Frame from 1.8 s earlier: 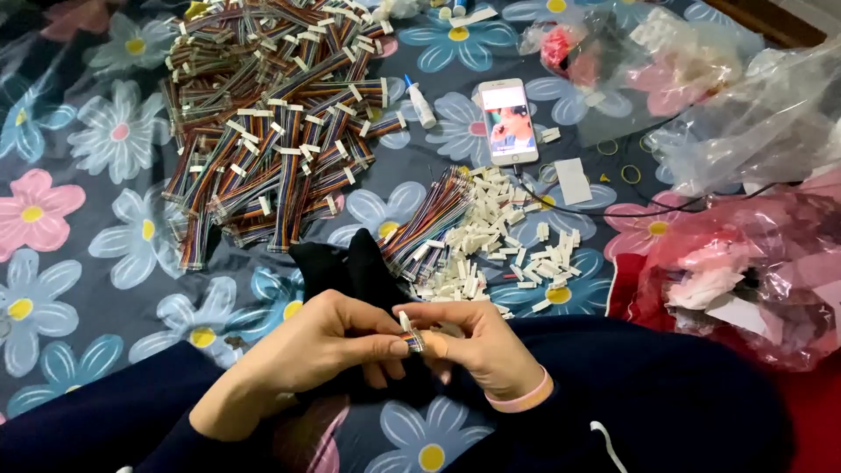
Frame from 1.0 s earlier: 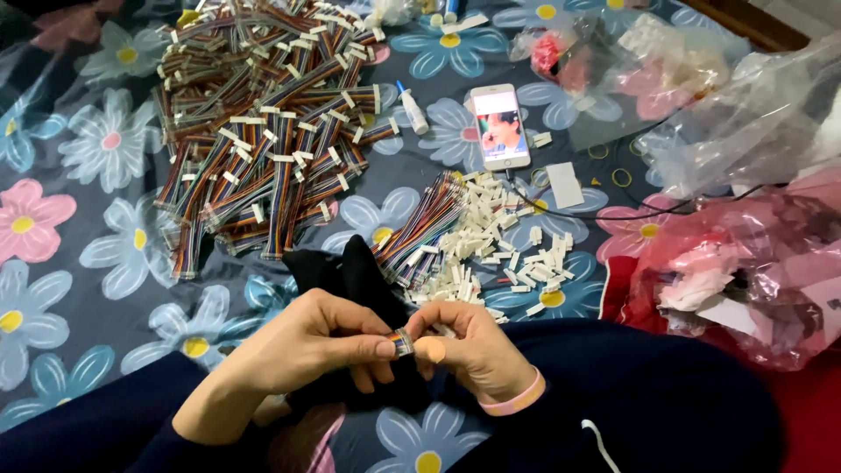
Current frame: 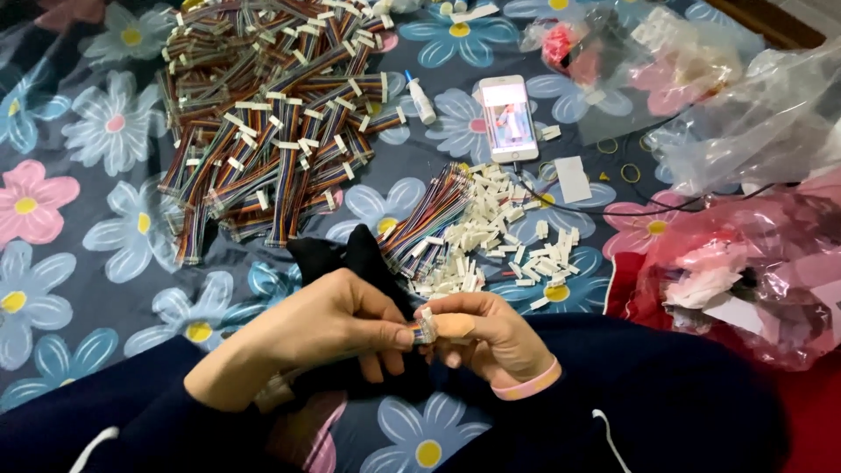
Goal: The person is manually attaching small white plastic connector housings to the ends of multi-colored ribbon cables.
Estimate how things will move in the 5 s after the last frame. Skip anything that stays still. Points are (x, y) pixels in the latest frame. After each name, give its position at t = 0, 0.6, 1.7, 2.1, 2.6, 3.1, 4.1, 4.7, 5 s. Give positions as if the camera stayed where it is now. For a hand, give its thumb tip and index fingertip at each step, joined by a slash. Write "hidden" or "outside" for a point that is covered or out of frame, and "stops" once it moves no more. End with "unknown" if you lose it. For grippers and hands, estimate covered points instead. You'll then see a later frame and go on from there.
multi-colored ribbon cable: (342, 356) (337, 353) (331, 357) (328, 357) (329, 351) (329, 354) (326, 338) (254, 181) (254, 181)
white plastic connector housing: (427, 325) (427, 325) (418, 332) (414, 334) (408, 323) (407, 330) (404, 318) (224, 194) (224, 194)
handful of white connector housings: hidden (462, 342) (462, 322) (461, 324) (452, 324) (448, 331) (445, 324) (496, 294) (478, 302)
left hand: (416, 342)/(406, 359) (413, 338)/(406, 354) (402, 345)/(402, 355) (399, 345)/(399, 355) (400, 333)/(403, 349) (396, 330)/(393, 355) (389, 324)/(366, 343) (372, 233)/(369, 224) (402, 240)/(392, 237)
right hand: (439, 322)/(425, 312) (443, 325)/(424, 310) (422, 334)/(414, 320) (415, 333)/(413, 318) (405, 324)/(409, 314) (400, 329)/(404, 318) (406, 317)/(405, 311) (497, 245)/(477, 250) (468, 263)/(459, 256)

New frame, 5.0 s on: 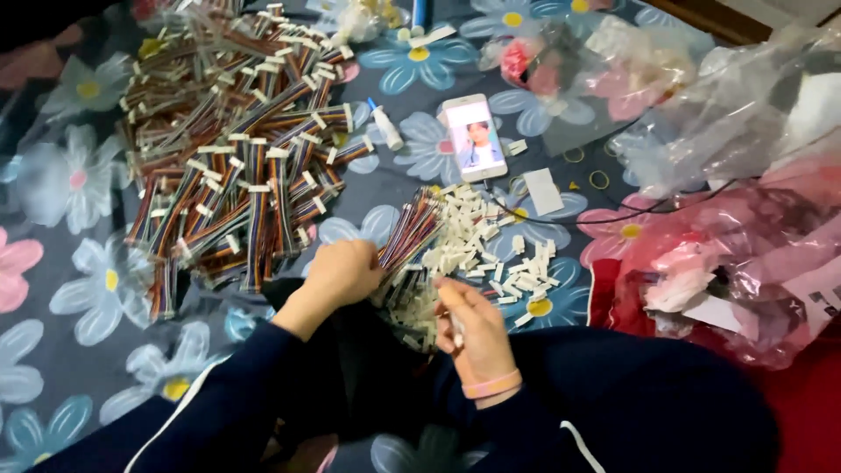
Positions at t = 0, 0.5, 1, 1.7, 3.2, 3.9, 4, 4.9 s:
multi-colored ribbon cable: hidden (401, 259) (361, 273) (370, 395) (377, 415) (343, 403) (347, 408) (334, 401)
handful of white connector housings: (457, 328) (445, 336) (431, 344) (427, 352) hidden (427, 340) (424, 337) (417, 338)
left hand: (378, 269)/(368, 268) (402, 320)/(408, 287) (401, 319)/(380, 354) (430, 346)/(419, 365) (412, 355)/(408, 378) (400, 361)/(403, 365) (400, 363)/(406, 375) (383, 355)/(401, 357)
right hand: (443, 290)/(434, 284) (406, 332)/(404, 336) (397, 347)/(398, 351) (406, 310)/(403, 319) (402, 313)/(398, 337) (411, 325)/(399, 297) (422, 310)/(402, 304) (412, 318)/(385, 305)

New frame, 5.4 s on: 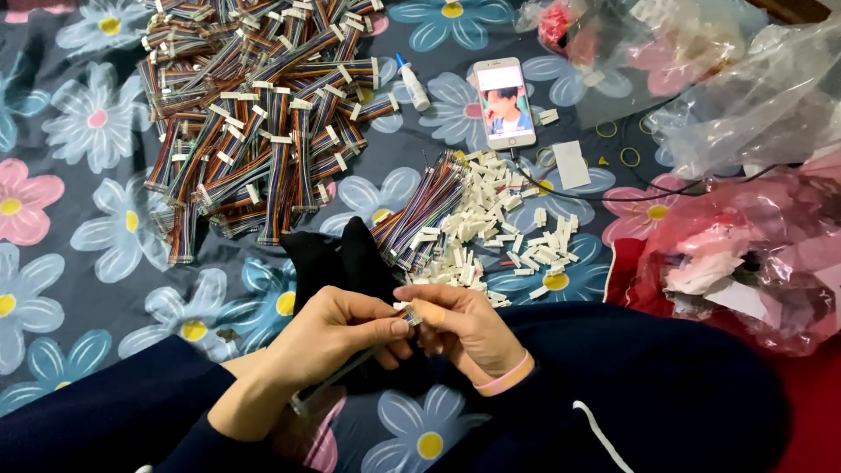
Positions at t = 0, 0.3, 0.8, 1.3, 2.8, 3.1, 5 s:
multi-colored ribbon cable: (352, 361) (339, 360) (336, 353) (330, 352) (320, 352) (315, 345) (398, 322)
white plastic connector housing: (405, 309) (409, 324) (422, 322) (416, 322) (395, 323) (390, 326) (477, 291)
left hand: (405, 328)/(414, 340) (409, 346)/(416, 357) (407, 338)/(407, 351) (401, 339)/(401, 353) (386, 335)/(387, 351) (384, 341)/(387, 350) (504, 391)/(490, 355)
right hand: (416, 303)/(397, 292) (415, 332)/(402, 319) (431, 323)/(414, 305) (420, 322)/(408, 305) (393, 326)/(397, 314) (390, 328)/(392, 316) (481, 288)/(475, 283)

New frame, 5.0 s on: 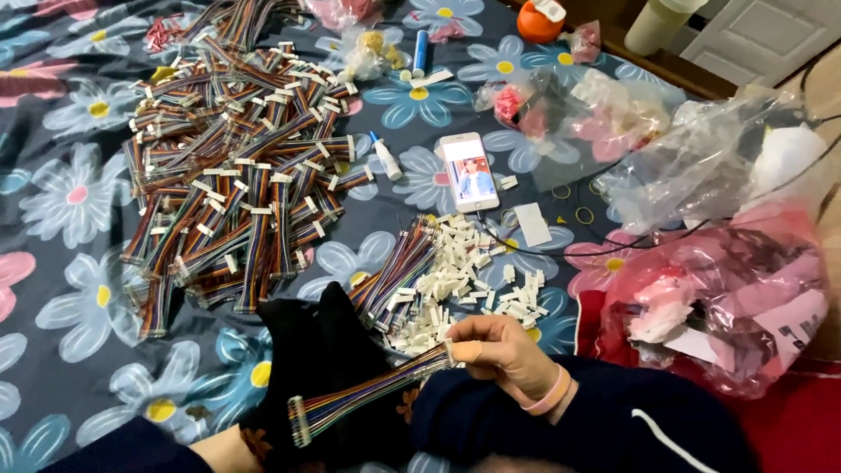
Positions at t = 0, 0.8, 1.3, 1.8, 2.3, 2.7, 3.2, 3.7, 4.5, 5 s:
multi-colored ribbon cable: (372, 389) (356, 393) (352, 381) (349, 380) (261, 232) (222, 204) stops
multi-colored ribbon cable: hidden hidden hidden hidden hidden hidden (396, 264) (419, 280) (377, 326) (410, 408)
white plastic connector housing: (449, 352) (433, 362) (432, 358) (430, 352) (308, 241) (219, 161) stops
handful of white connector housings: hidden (466, 363) (462, 359) (460, 358) hidden hidden hidden hidden (444, 385) (453, 356)
left hand: (474, 458)/(459, 421) (412, 367)/(401, 403) (412, 361)/(403, 392) (410, 362)/(398, 385) (304, 260)/(304, 233) (362, 300)/(353, 291) (393, 277)/(381, 292) (432, 343)/(448, 345) (356, 267)/(375, 262) (456, 352)/(452, 370)
right hand: (452, 349)/(446, 344) (434, 366)/(432, 359) (427, 363)/(427, 356) (430, 356)/(426, 348) (438, 332)/(431, 342) (433, 327)/(424, 341) (430, 326)/(419, 331) (427, 350)/(434, 363) (402, 397)/(437, 400) (440, 326)/(432, 326)

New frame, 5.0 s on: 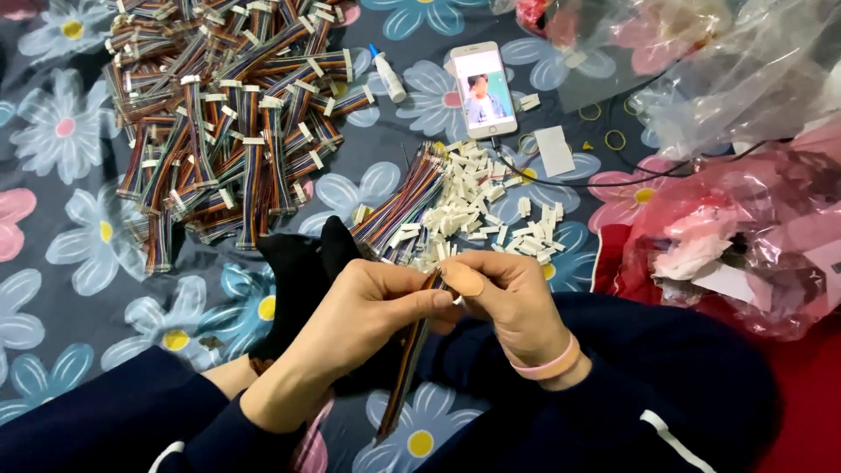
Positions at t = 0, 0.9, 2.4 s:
multi-colored ribbon cable: (411, 352) (402, 362) (402, 378)
right hand: (445, 268)/(436, 268) (446, 271)/(434, 279) (437, 277)/(436, 295)

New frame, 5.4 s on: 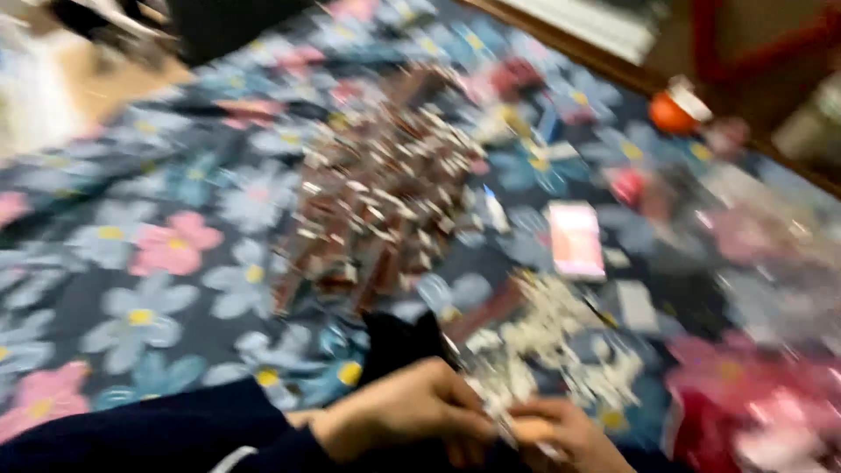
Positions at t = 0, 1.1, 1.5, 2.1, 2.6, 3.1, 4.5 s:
multi-colored ribbon cable: hidden (441, 443) (436, 443) (430, 445) (435, 435) (436, 432) (401, 263)
white plastic connector housing: (505, 427) (524, 443) (518, 444) (512, 443) (509, 441) (518, 434) (425, 232)
left hand: (494, 431)/(484, 442) (526, 447)/(507, 462) (517, 450)/(511, 464) (511, 450)/(504, 463) (514, 454)/(502, 469) (514, 433)/(490, 455) (459, 324)/(461, 325)
right hand: (512, 430)/(498, 416) (542, 439)/(522, 427) (529, 444)/(518, 423) (519, 445)/(513, 429) (511, 446)/(511, 438) (522, 433)/(519, 426) (545, 402)/(533, 399)

